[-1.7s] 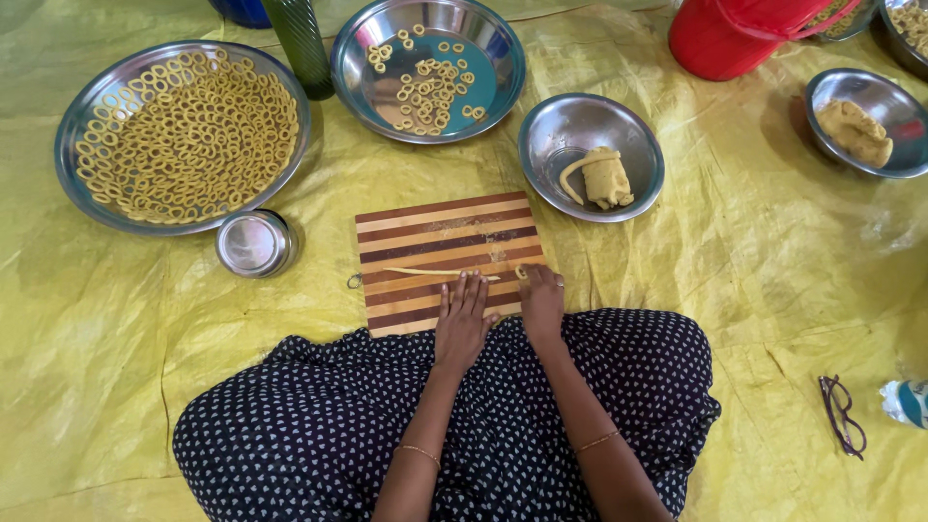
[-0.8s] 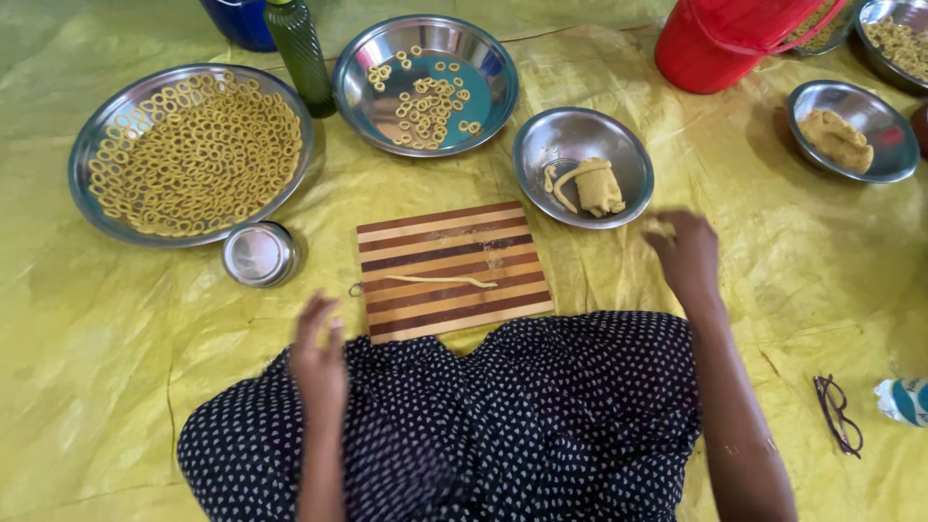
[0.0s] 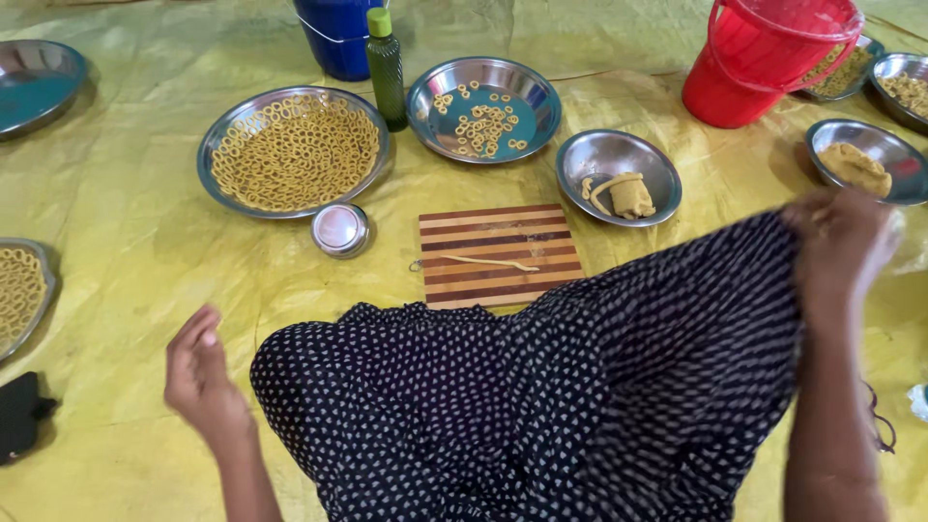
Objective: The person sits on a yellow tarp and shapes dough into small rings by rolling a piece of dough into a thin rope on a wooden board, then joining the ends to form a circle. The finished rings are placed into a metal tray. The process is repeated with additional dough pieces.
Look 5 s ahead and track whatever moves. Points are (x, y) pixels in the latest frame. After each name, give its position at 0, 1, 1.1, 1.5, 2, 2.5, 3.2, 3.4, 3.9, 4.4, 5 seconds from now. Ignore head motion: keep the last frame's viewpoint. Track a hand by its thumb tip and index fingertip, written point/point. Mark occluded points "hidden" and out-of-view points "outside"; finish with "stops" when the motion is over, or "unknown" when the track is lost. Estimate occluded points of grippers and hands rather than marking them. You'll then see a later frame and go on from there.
thin dough rope: (489, 262) (489, 262) (489, 262) (489, 262) (483, 256) (483, 252) (508, 251) (511, 251) (515, 250) (517, 273) (515, 277)
left hand: (210, 331)/(213, 318) (499, 358)/(488, 368) (478, 303)/(469, 311) (399, 212)/(408, 219) (391, 213)/(400, 217) (393, 212)/(401, 217) (395, 212)/(404, 219) (401, 211)/(408, 218) (446, 277)/(440, 215) stops
right hand: (790, 229)/(795, 224) (560, 181)/(564, 172) (536, 178)/(537, 170) (508, 229)/(508, 218) (528, 250)/(529, 247) (524, 250)/(527, 243) (555, 237)/(551, 236) (566, 230)/(565, 230) (473, 203)/(488, 180) (458, 237)/(472, 212) (451, 247)/(465, 222)

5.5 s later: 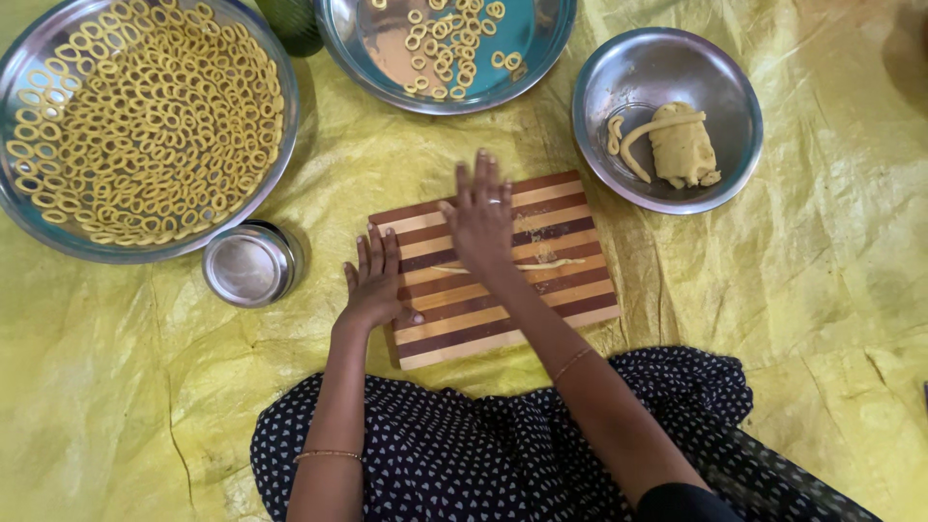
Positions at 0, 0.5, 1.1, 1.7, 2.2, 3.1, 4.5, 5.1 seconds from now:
thin dough rope: (509, 268) (513, 299) (517, 283) (517, 269) (526, 304) (525, 294) (524, 286) (525, 295)
left hand: (421, 325)/(389, 229) (423, 325)/(391, 230) (426, 327)/(393, 231) (422, 329)/(391, 232) (424, 329)/(392, 233) (429, 328)/(397, 233) (415, 272)/(390, 230) (360, 237)/(359, 223)
right hand: (441, 203)/(462, 162) (456, 275)/(472, 232) (523, 246)/(531, 201) (517, 200)/(530, 161) (554, 285)/(553, 238) (519, 256)/(526, 210) (515, 231)/(529, 186) (475, 257)/(490, 211)

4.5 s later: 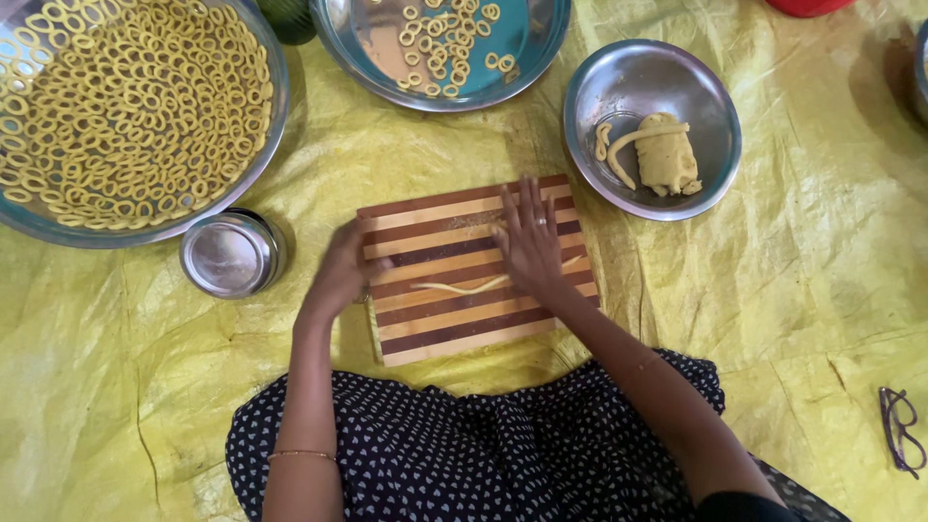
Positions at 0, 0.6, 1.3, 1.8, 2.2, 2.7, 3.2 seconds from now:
thin dough rope: (500, 280) (501, 289) (489, 271) (501, 311) (489, 274) (486, 290) (487, 291)
left hand: (391, 262)/(366, 219) (334, 224)/(333, 211) (336, 220)/(337, 210) (337, 220)/(338, 210) (337, 221)/(339, 210) (342, 219)/(342, 209) (345, 220)/(346, 210)
right hand: (493, 225)/(508, 182) (453, 250)/(469, 204) (429, 215)/(443, 170) (460, 316)/(466, 269) (424, 220)/(440, 175) (383, 290)/(396, 241) (379, 280)/(390, 233)

